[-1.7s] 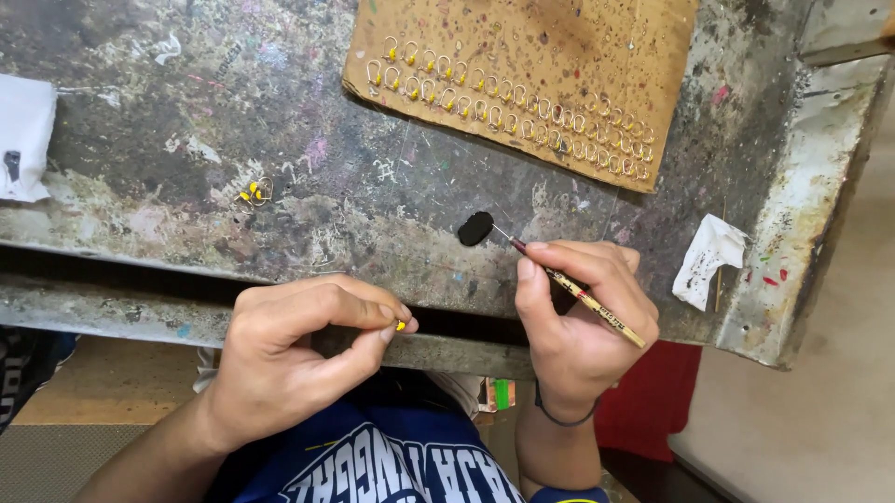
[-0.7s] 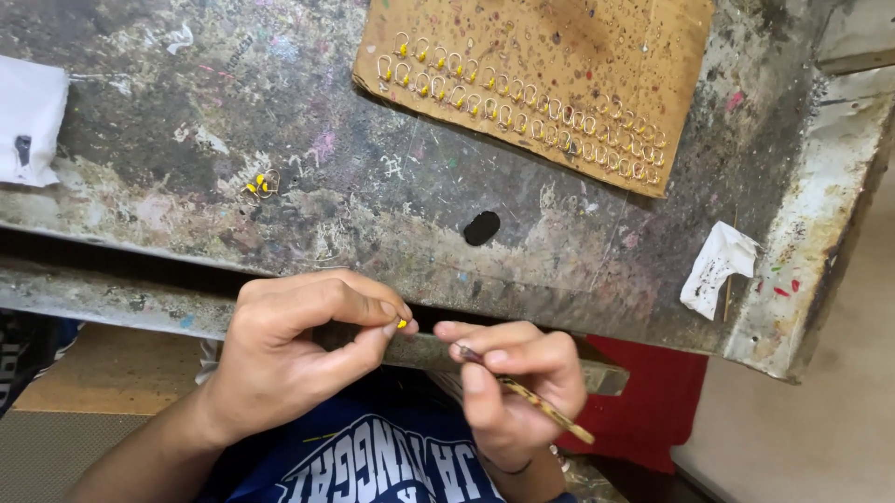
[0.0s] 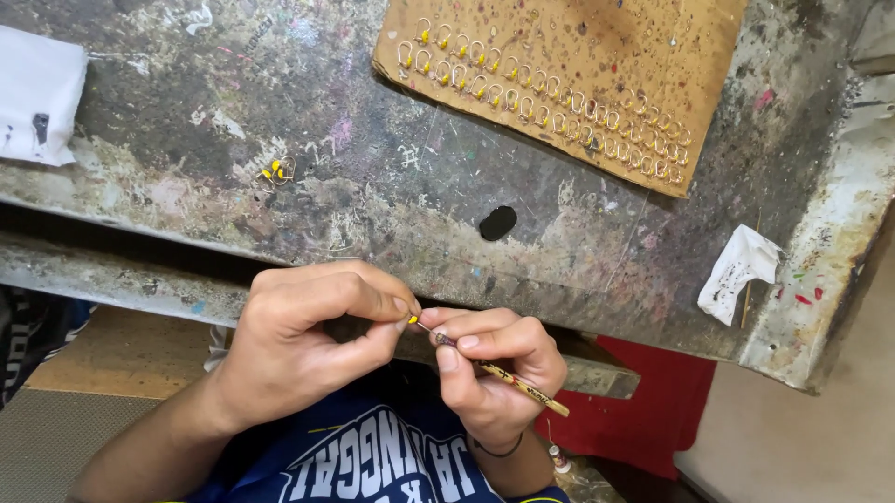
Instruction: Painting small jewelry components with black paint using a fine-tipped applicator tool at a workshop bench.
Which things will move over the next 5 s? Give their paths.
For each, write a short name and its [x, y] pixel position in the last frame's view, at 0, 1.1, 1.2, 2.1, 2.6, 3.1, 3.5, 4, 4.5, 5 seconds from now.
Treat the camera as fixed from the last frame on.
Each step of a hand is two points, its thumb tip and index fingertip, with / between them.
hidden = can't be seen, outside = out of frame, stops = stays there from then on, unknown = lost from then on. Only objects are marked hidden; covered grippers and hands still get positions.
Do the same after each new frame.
fine-tipped paint applicator with patterned yellow handle: [501, 373] [500, 372] [500, 372] [497, 373] [600, 338] [594, 293] [604, 301] [500, 381] stops
right hand: [444, 346]/[468, 351] [444, 345]/[469, 350] [443, 346]/[468, 350] [441, 344]/[466, 349] [548, 285]/[559, 290] [548, 245]/[550, 250] [557, 259]/[565, 262] [447, 354]/[472, 359] [442, 352]/[466, 352] [441, 351]/[466, 352]

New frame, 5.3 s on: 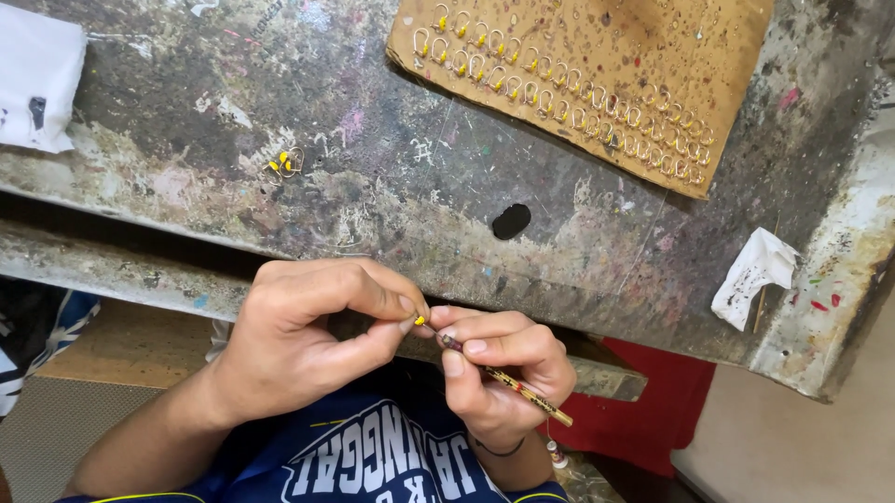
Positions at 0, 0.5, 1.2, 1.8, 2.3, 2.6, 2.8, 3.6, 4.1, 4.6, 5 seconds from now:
fine-tipped paint applicator with patterned yellow handle: [506, 380] [508, 382] [507, 385] [503, 382] [502, 381] [503, 380] [504, 381] [503, 382] [503, 382] [503, 381] [628, 419]
right hand: [450, 353]/[475, 353] [450, 353]/[475, 353] [451, 357]/[477, 356] [449, 355]/[474, 355] [446, 355]/[473, 354] [447, 353]/[473, 354] [450, 353]/[475, 353] [449, 355]/[476, 354] [448, 356]/[473, 355] [453, 354]/[476, 355] [590, 369]/[617, 376]

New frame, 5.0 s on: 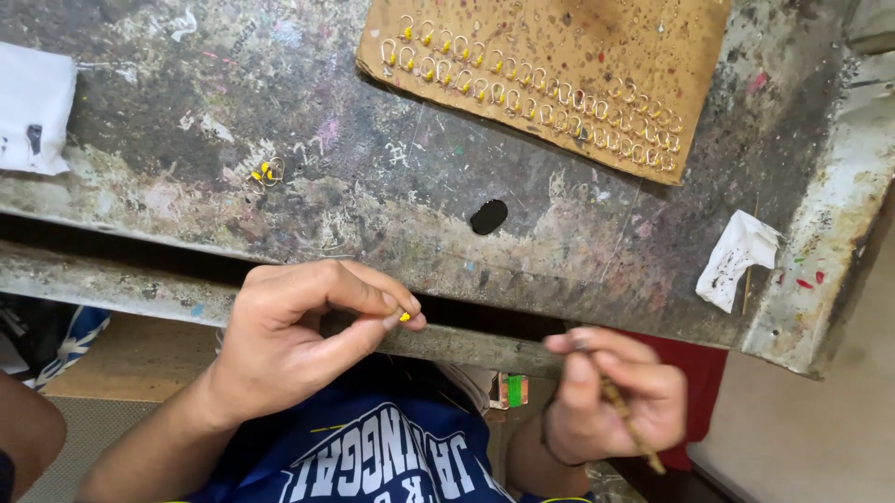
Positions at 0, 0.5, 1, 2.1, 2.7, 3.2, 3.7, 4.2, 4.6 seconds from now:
fine-tipped paint applicator with patterned yellow handle: [617, 402] [729, 346] [658, 406] [684, 399] [668, 396] [677, 396] [653, 360] [618, 289] [603, 272]
small metal earring with yellow charm: [404, 317] [569, 259] [609, 78] stops
small metal earring with yellow charm: hidden hidden hidden hidden [269, 173] [210, 170] [341, 313] [400, 318] [416, 314]
left hand: [395, 315]/[389, 321] [543, 247]/[550, 254] [602, 54]/[600, 63] unknown
right hand: [578, 355]/[605, 361] [725, 306]/[740, 315] [644, 367]/[655, 371] [663, 358]/[672, 358] [650, 357]/[663, 357] [664, 356]/[666, 353] [615, 320]/[633, 324] [576, 253]/[578, 261] [559, 240]/[566, 245]

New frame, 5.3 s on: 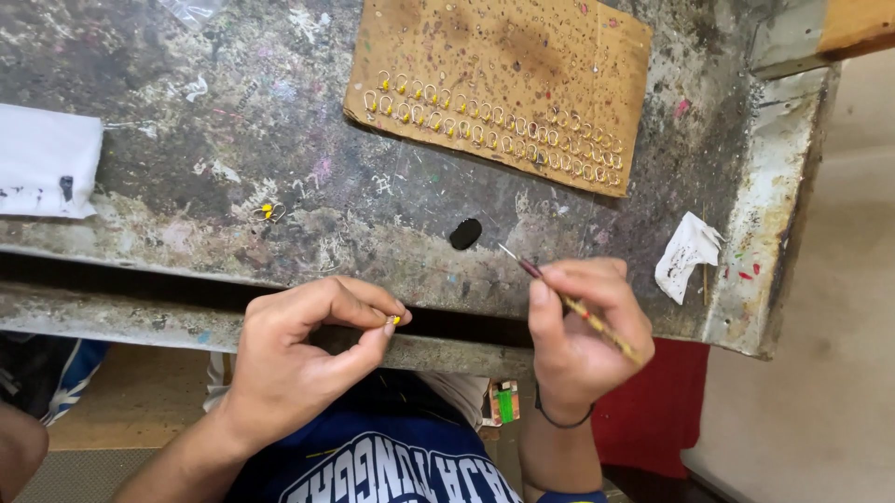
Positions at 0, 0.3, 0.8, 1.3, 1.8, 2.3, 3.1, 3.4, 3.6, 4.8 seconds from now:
fine-tipped paint applicator with patterned yellow handle: [573, 306] [489, 380] [474, 366] [473, 364] [474, 365] [472, 365] [472, 364] [472, 364] [472, 364] [550, 284]
right hand: [536, 282]/[546, 286] [451, 355]/[459, 352] [426, 342]/[449, 346] [422, 340]/[446, 344] [422, 340]/[444, 343] [421, 340]/[443, 344] [421, 340]/[443, 344] [422, 340]/[443, 343] [422, 341]/[443, 343] [508, 247]/[511, 256]

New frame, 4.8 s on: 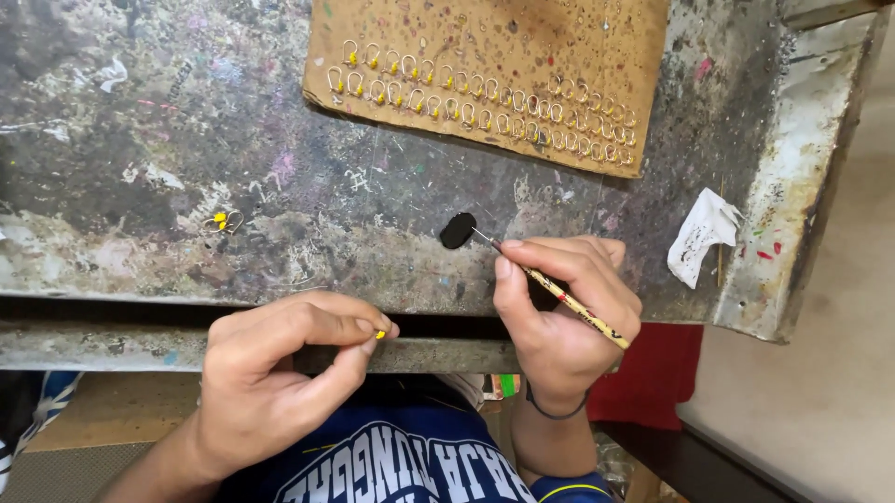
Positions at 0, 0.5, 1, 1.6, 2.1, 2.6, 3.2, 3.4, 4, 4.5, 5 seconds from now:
fine-tipped paint applicator with patterned yellow handle: [554, 289] [582, 337] [481, 377] [479, 371] [479, 372] [478, 373] [477, 372] [477, 373] [484, 377] [564, 296] [559, 286]
right hand: [505, 247]/[509, 257] [530, 297]/[542, 295] [419, 357]/[444, 358] [412, 350]/[437, 351] [411, 347]/[435, 351] [412, 348]/[434, 351] [412, 347]/[436, 352] [414, 347]/[434, 351] [428, 355]/[449, 354] [513, 254]/[524, 264] [507, 244]/[513, 252]

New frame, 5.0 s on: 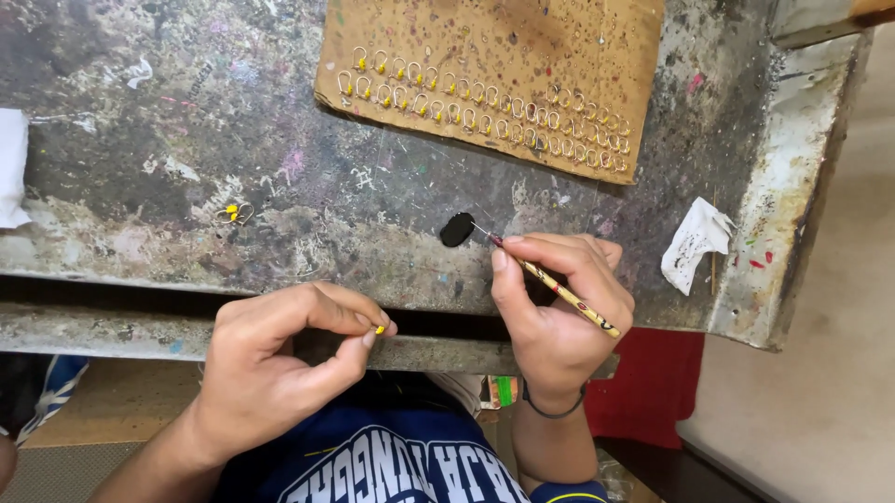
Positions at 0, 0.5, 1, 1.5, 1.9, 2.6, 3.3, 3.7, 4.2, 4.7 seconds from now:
fine-tipped paint applicator with patterned yellow handle: [552, 284] [478, 386] [471, 369] stops
right hand: [503, 243]/[509, 250] [439, 367]/[462, 362] [415, 350]/[440, 352] stops

